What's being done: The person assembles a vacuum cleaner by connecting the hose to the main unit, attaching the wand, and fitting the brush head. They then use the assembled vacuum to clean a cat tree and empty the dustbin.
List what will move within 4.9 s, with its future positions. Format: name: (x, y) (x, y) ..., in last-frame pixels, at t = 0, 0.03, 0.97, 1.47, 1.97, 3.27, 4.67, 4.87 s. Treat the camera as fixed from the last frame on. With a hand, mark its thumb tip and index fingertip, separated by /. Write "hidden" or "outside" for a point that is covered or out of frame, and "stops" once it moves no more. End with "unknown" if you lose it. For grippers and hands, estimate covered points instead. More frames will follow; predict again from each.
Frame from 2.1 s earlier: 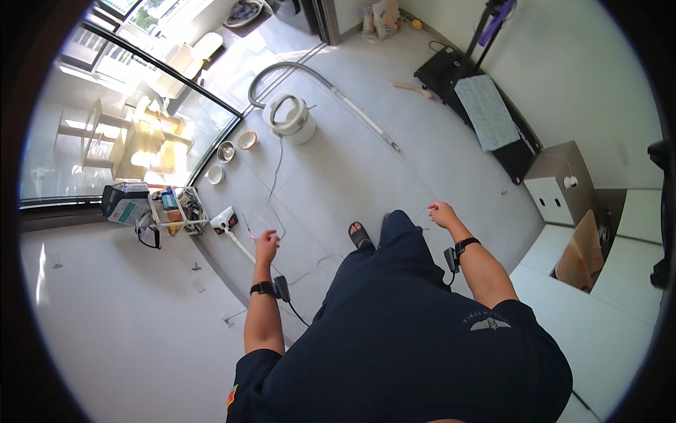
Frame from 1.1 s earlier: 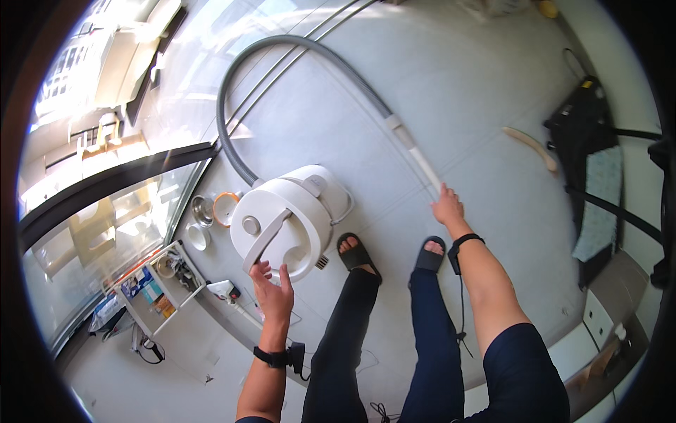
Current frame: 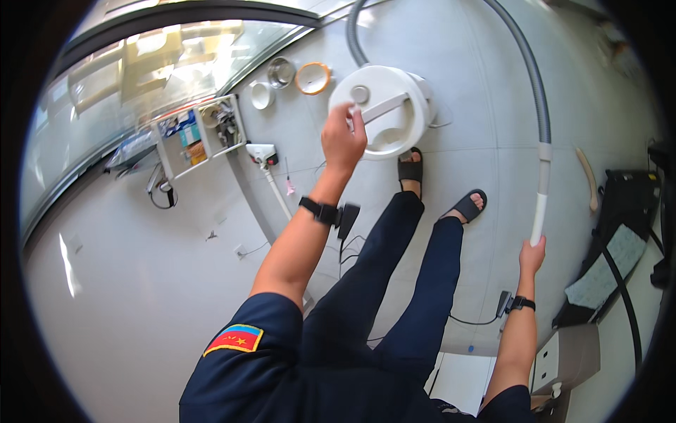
white vacuum wand with brush head and grey hose: (539, 222) (538, 222) (522, 237) (534, 271) (517, 312) (560, 230) (558, 242) (562, 237)
left hand: (358, 117)/(351, 110) (357, 110)/(348, 103) (368, 97)/(368, 89) (404, 94)/(410, 58) (493, 308)/(542, 282) (529, 217)/(533, 207) (520, 227)/(529, 218) (522, 227)/(530, 217)
right hand: (529, 239)/(537, 235) (528, 240)/(536, 236) (511, 256)/(520, 252) (521, 289)/(531, 286) (519, 324)/(526, 324) (489, 267)/(503, 276) unknown

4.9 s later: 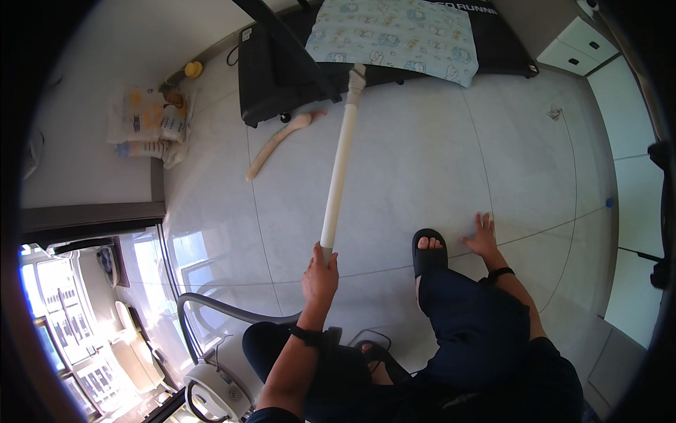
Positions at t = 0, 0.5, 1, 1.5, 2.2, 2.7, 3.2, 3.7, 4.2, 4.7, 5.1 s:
white vacuum wand with brush head and grey hose: (340, 169) (340, 164) (364, 175) (351, 171) (328, 175) (331, 181) (354, 208) (337, 216) (345, 214) (353, 219) (341, 187)
left hand: (334, 255)/(319, 245) (331, 250)/(315, 240) (343, 260)/(329, 248) (335, 262)/(322, 254) (317, 269)/(304, 254) (311, 276)/(300, 258) (313, 292)/(304, 278) (305, 302)/(296, 290) (304, 296)/(297, 283) (302, 300)/(296, 285) (318, 261)/(307, 251)
right hand: (462, 241)/(480, 213) (462, 241)/(479, 213) (461, 240)/(479, 213) (456, 206)/(463, 196) (368, 68)/(364, 63) (371, 69)/(370, 70) (421, 82)/(423, 82) (367, 70)/(373, 70) (421, 107)/(420, 109) (433, 107)/(428, 109) (457, 174)/(460, 170)

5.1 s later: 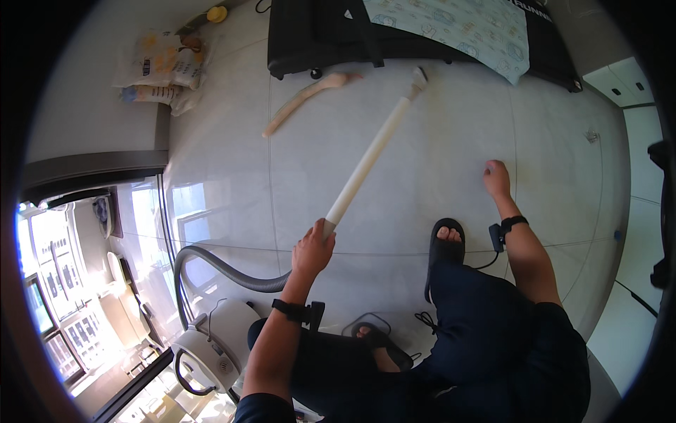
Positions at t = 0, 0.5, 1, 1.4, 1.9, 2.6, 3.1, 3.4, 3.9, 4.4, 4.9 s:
white vacuum wand with brush head and grey hose: (370, 159) (415, 113) (397, 157) (440, 138) (472, 117) (487, 124) (468, 122) (468, 119) (478, 127) (469, 116) (440, 169)
left hand: (333, 235)/(322, 222) (393, 181)/(381, 169) (364, 229)/(355, 217) (405, 206)/(395, 192) (438, 169)/(427, 156) (457, 177)/(445, 164) (430, 176)/(420, 164) (427, 168)/(419, 154) (441, 182)/(431, 170) (427, 168)/(418, 157) (382, 224)/(376, 209)
right hand: (486, 168)/(489, 164) (498, 238)/(512, 223) (489, 246)/(511, 229) stops

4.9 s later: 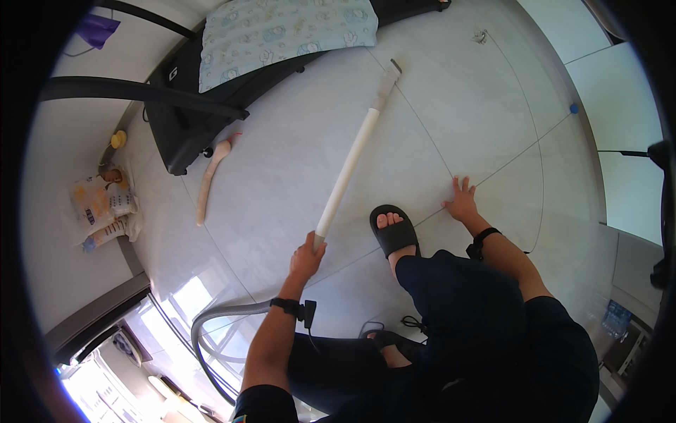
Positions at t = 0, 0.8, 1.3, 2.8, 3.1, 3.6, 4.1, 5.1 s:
white vacuum wand with brush head and grey hose: (350, 167) (347, 222) (374, 208) hidden hidden hidden hidden hidden
left hand: (325, 245)/(314, 234) (325, 311)/(312, 298) (323, 285)/(315, 276) outside unknown
right hand: (444, 204)/(458, 178) (394, 75)/(388, 82) (449, 81)/(446, 92) unknown

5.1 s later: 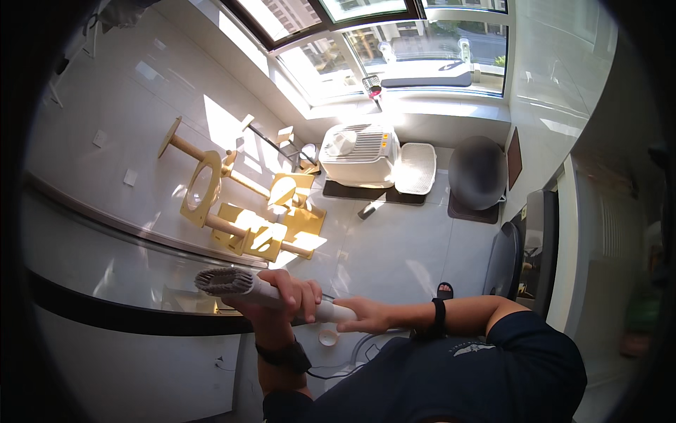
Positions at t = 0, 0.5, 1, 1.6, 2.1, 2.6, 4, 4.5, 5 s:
white vacuum wand with brush head and grey hose: (325, 312) (303, 218) (265, 178) (304, 118) (305, 92) (314, 98) (296, 118) (302, 117) (302, 116)
left hand: (210, 288)/(281, 300) (238, 175)/(282, 191) (244, 143)/(256, 137) (321, 117)/(309, 121) (322, 91)/(316, 96) (333, 100)/(322, 103) (311, 116)/(310, 123) (315, 114)/(308, 120) (313, 113)/(299, 118)
right hand: (336, 331)/(336, 320) (318, 241)/(318, 223) (249, 139)/(252, 143) (285, 78)/(278, 96) (295, 46)/(285, 76) (311, 49)/(299, 78) (292, 84)/(279, 76) (297, 75)/(287, 102) (296, 77)/(287, 104)

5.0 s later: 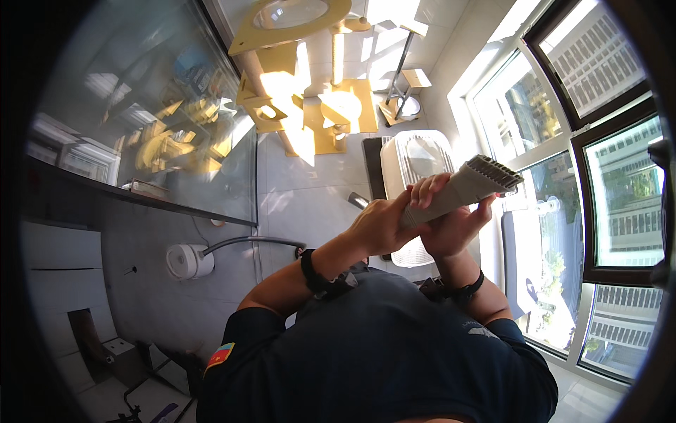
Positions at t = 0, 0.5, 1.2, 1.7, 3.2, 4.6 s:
white vacuum wand with brush head and grey hose: (416, 214) (420, 216) (410, 215) (408, 207) (308, 173) (273, 159)
left hand: (428, 226)/(418, 191) (428, 236)/(418, 213) (420, 234)/(412, 210) (420, 227)/(409, 205) (323, 192)/(320, 174) (270, 124)/(281, 121)
right hand: (498, 188)/(435, 185) (517, 206)/(449, 176) (508, 199)/(437, 183) (493, 186)/(448, 160) (355, 136)/(369, 119) (271, 195)/(291, 168)

